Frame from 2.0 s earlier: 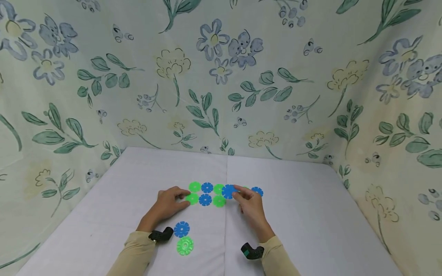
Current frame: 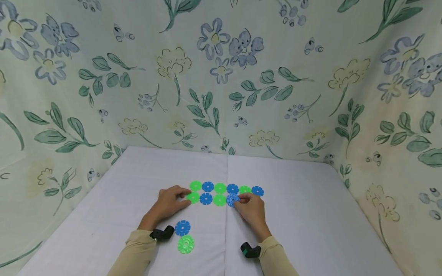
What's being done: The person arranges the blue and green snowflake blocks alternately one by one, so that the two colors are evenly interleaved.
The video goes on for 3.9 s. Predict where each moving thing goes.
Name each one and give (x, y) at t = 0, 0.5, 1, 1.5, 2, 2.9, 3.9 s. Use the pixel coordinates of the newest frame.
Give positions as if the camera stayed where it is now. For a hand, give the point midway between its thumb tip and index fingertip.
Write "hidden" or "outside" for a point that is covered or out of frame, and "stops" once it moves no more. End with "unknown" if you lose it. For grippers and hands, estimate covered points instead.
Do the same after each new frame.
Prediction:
right hand: (241, 202) (241, 203) (241, 203) (242, 202) (242, 200) (234, 196) (210, 209)

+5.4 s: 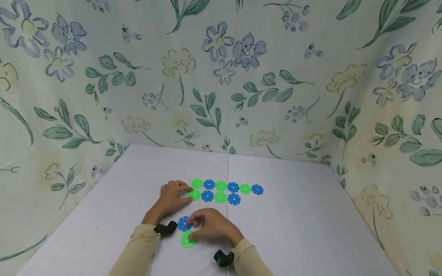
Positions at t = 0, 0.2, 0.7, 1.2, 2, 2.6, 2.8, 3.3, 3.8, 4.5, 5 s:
green snowflake block: (188, 239) (188, 239) (187, 240) (188, 239) (188, 239) (187, 239) (188, 239) (188, 241) (189, 240) (200, 222) (215, 206)
right hand: (191, 234) (191, 238) (191, 241) (191, 241) (191, 240) (191, 241) (190, 241) (190, 242) (190, 242) (201, 225) (217, 208)

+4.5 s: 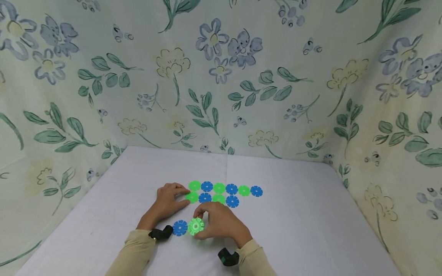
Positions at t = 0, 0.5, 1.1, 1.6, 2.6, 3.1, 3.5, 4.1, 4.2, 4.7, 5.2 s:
green snowflake block: (196, 226) (211, 209) (232, 194) (243, 194) (246, 200) (247, 202) stops
right hand: (197, 230) (213, 212) (234, 196) (244, 195) (248, 202) (249, 204) (249, 205) (248, 205) (248, 205) (248, 205) (245, 196)

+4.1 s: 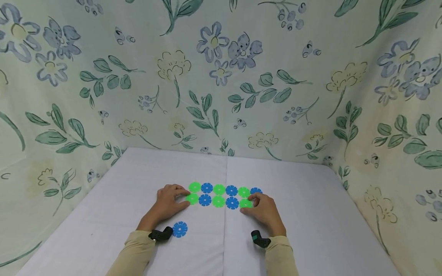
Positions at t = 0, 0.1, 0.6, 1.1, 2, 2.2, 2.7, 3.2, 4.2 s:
right hand: (248, 206) (248, 206) (248, 206) (245, 198) (220, 202) (213, 203) (196, 213) (185, 224) (182, 230)

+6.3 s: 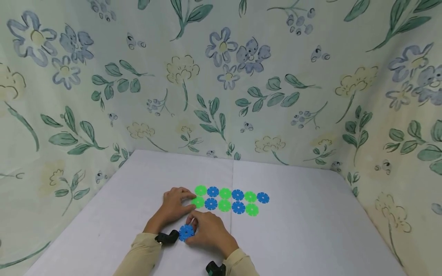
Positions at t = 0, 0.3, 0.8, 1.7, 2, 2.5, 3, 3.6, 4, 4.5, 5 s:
blue snowflake block: (186, 233) (186, 233) (187, 233) (187, 227) (187, 227) (187, 227) (194, 221) (207, 209) (220, 200) (234, 198) (247, 197)
right hand: (189, 235) (189, 235) (189, 234) (191, 225) (192, 224) (192, 224) (199, 217) (212, 207) (226, 197) (240, 195) (254, 195)

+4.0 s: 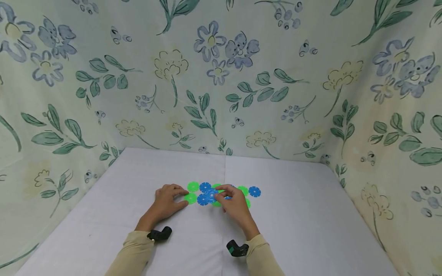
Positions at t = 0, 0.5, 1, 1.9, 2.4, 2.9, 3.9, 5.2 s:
blue snowflake block: (211, 196) (225, 194) (238, 192) (255, 194) (257, 198) (257, 202) stops
right hand: (218, 193) (231, 191) (246, 190) (263, 194) (265, 198) (265, 200) (265, 203) (265, 205)

